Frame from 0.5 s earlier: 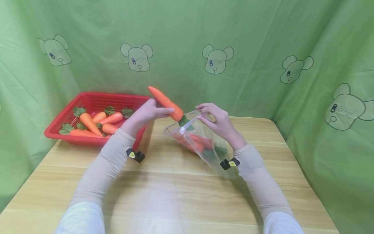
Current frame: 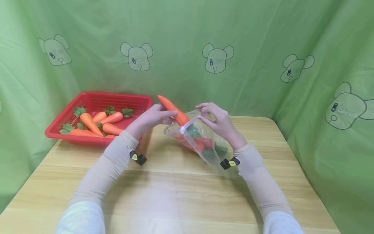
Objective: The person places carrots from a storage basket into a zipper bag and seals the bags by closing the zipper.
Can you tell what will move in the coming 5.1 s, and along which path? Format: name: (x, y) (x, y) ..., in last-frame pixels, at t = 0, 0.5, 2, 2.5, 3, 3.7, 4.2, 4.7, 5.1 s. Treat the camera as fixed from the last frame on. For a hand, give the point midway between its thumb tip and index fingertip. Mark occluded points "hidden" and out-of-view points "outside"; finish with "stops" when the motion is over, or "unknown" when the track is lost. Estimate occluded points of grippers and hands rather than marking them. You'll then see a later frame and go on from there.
orange carrot with green leaves: (175, 111) (176, 119) (191, 134) stops
orange carrot with green leaves: (113, 118) (113, 118) (113, 118) (113, 118) (113, 118) (113, 118) (119, 118) (119, 112) (118, 107)
left hand: (185, 112) (180, 111) (160, 105) (142, 96) (127, 93) (130, 112) (129, 121) unknown

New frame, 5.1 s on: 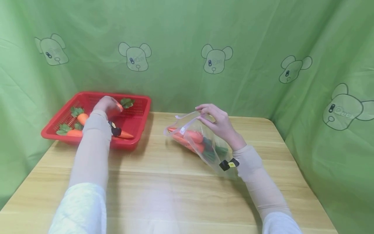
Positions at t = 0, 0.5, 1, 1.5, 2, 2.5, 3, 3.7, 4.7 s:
orange carrot with green leaves: (117, 108) (116, 103) (116, 99) (127, 95) (142, 97) (158, 103) (178, 113) (198, 137) (204, 148)
left hand: (131, 110) (131, 100) (133, 92) (138, 84) (148, 87) (160, 94) (180, 106) (194, 122) (199, 123)

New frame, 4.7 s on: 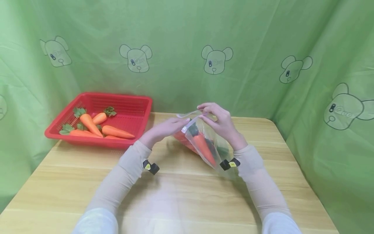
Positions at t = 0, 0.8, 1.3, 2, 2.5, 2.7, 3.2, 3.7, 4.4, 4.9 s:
orange carrot with green leaves: hidden hidden hidden (198, 130) (195, 135) (194, 136) (196, 140) stops
orange carrot with green leaves: (203, 148) (204, 146) (206, 145) (204, 153) (201, 155) (202, 155) (207, 158) stops
clear plastic zipper bag: (203, 141) (200, 137) (201, 137) (197, 133) (196, 135) (195, 137) (194, 138) stops
left hand: (198, 123) (181, 115) (179, 120) (182, 110) (172, 117) (167, 116) (148, 106) (138, 99) (139, 110) (136, 118)
right hand: (210, 116) (217, 110) (220, 109) (210, 117) stops

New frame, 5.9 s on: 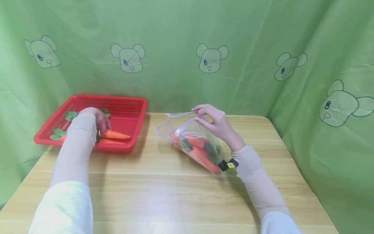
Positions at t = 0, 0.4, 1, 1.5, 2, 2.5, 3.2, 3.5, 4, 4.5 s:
orange carrot with green leaves: (114, 135) (117, 125) (117, 118) (117, 111) (115, 97) (116, 87) (137, 86) (146, 94) (161, 109) (172, 120)
left hand: (119, 131) (123, 123) (123, 119) (124, 114) (123, 101) (126, 92) (143, 93) (151, 98) (162, 111) (176, 118)

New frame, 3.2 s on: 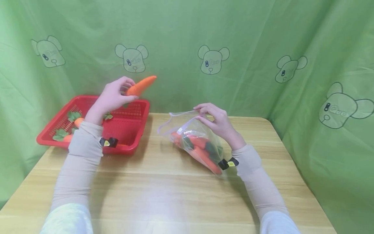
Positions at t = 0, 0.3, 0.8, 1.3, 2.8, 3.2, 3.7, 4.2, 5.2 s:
orange carrot with green leaves: (141, 86) (149, 93) (163, 108) (174, 119) (198, 131) stops
left hand: (146, 93) (153, 98) (164, 110) (178, 118) (179, 115) (161, 105) (133, 91) (104, 97) (98, 118)

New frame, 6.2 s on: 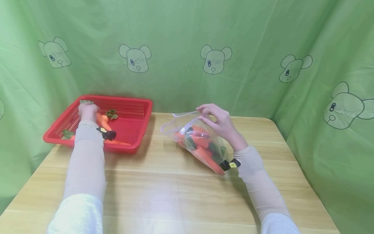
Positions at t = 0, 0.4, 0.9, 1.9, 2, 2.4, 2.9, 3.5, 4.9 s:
orange carrot with green leaves: (101, 121) (105, 110) (113, 98) (147, 94) (151, 96) (163, 105) (174, 117) (185, 134) (190, 141)
left hand: (107, 106) (108, 97) (116, 84) (147, 80) (151, 82) (163, 93) (177, 104) (184, 122) (163, 110)

